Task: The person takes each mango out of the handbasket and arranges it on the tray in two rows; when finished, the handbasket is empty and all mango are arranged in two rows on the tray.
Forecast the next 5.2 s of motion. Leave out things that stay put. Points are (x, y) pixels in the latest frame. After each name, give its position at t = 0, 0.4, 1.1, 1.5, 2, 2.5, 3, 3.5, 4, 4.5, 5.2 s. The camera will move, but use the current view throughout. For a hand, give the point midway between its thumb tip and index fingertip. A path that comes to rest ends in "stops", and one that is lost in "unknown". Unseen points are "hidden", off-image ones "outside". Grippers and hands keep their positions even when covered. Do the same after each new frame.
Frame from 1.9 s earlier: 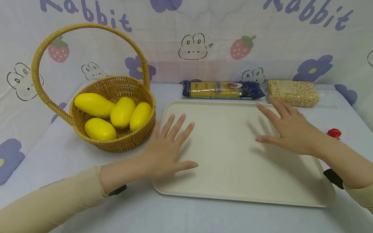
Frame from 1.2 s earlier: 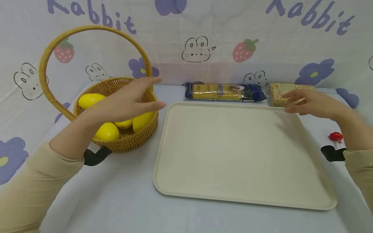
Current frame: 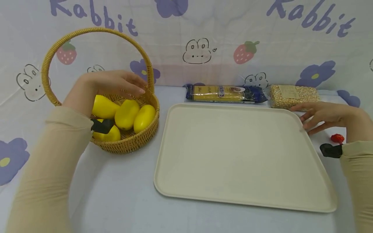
yellow mango: (145, 118) (145, 118) (145, 119) (143, 121) (143, 121) (143, 122) (141, 122) (141, 121) (148, 97) (188, 85) (236, 90)
left hand: (154, 94) (156, 105) (156, 113) (157, 115) (159, 116) (159, 117) (158, 117) (154, 116) (160, 89) (192, 77) (232, 82)

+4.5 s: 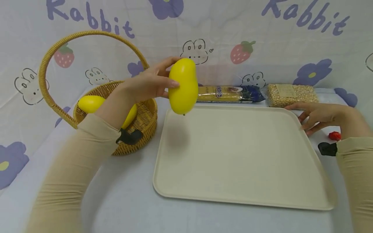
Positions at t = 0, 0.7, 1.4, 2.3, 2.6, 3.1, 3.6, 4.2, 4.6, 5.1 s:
yellow mango: (184, 86) (232, 90) (251, 110) (252, 121) (252, 121) (247, 120) (245, 120) (242, 121) stops
left hand: (188, 77) (229, 82) (248, 105) (248, 115) (247, 114) (240, 111) (236, 113) (232, 112) (229, 109) (229, 107)

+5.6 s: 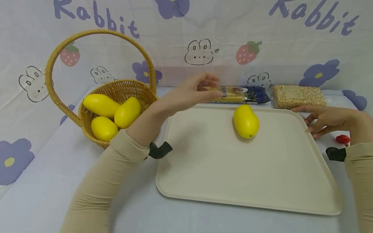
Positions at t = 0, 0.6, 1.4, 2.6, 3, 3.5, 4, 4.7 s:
yellow mango: (128, 113) (128, 113) (128, 113) (128, 113) (131, 114) (132, 115) (132, 115) (151, 85)
left hand: (221, 90) (187, 65) (151, 81) (145, 99) (145, 106) (147, 108) (148, 109) (160, 77)

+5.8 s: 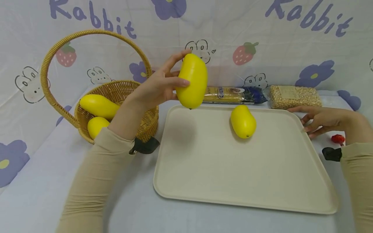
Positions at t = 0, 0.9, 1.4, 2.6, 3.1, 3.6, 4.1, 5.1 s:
yellow mango: (192, 81) (217, 105) (221, 115) (219, 120) (217, 120) (215, 120) stops
left hand: (192, 71) (216, 94) (220, 104) (217, 111) (213, 112) (211, 112) (210, 108) (202, 86)

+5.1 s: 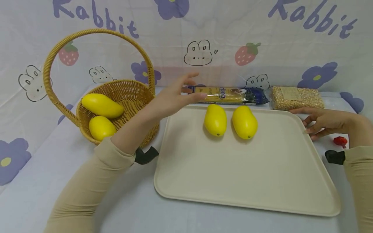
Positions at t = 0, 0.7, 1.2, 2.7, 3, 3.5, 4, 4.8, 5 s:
long yellow mango with green tip: (102, 106) (102, 106) (102, 106) (107, 108) (109, 107) (110, 107) (113, 107) (113, 106) (115, 102)
left hand: (204, 87) (175, 70) (153, 72) (132, 83) (133, 90) (133, 97) (130, 105) (128, 107) (130, 102)

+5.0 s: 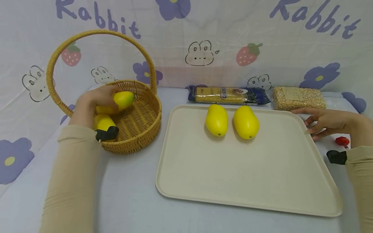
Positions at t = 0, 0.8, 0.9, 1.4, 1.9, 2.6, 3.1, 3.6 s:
long yellow mango with green tip: (117, 102) (154, 90) (159, 89) (186, 90) (213, 111) (234, 133) (243, 151) (249, 161)
left hand: (132, 102) (163, 89) (167, 88) (193, 88) (216, 102) (235, 124) (242, 141) (245, 150)

